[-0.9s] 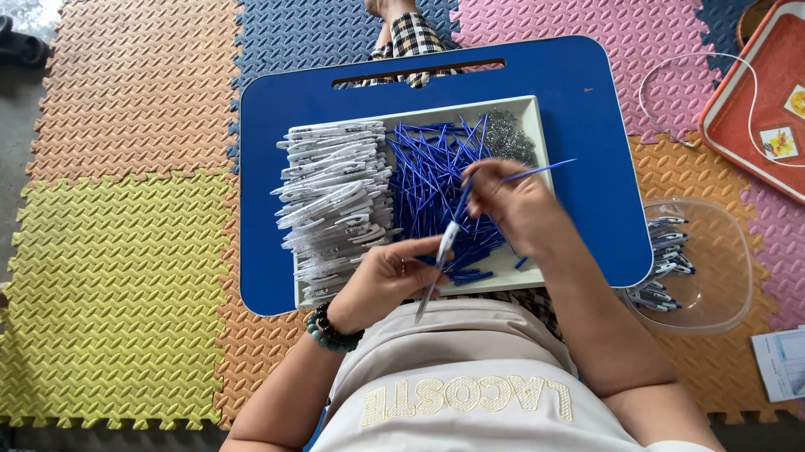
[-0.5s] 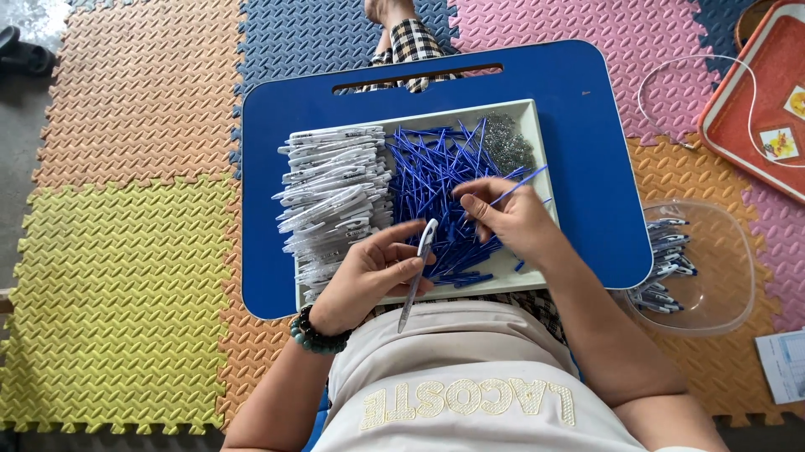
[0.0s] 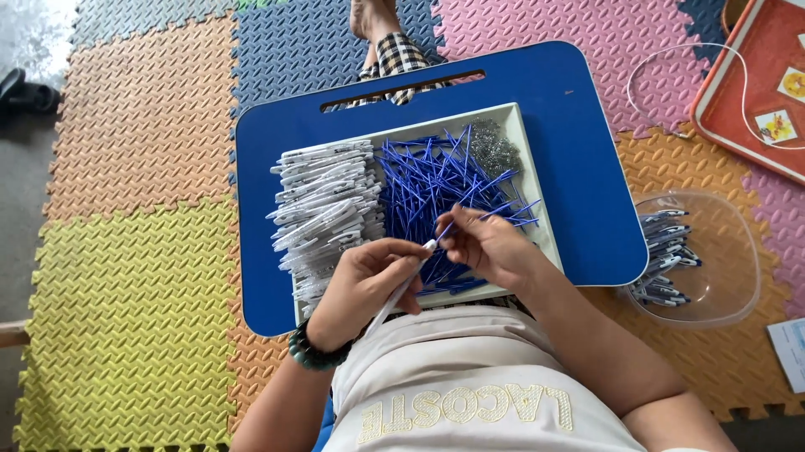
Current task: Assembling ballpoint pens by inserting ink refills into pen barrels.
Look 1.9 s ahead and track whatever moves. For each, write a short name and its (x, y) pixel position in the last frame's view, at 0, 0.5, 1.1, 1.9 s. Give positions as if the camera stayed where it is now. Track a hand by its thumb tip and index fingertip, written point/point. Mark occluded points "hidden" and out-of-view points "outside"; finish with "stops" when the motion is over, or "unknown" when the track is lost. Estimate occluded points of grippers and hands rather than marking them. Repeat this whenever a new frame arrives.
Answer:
white pen barrel: (401, 286) (394, 291) (390, 260) (416, 240)
small bunch of blue ink refills: (478, 220) (475, 219) (471, 230) (487, 206)
left hand: (412, 262)/(423, 250) (405, 265)/(416, 256) (397, 236)/(407, 251) (417, 230)/(434, 234)
right hand: (460, 208)/(441, 218) (457, 216)/(441, 221) (446, 227)/(439, 241) (432, 264)/(424, 219)

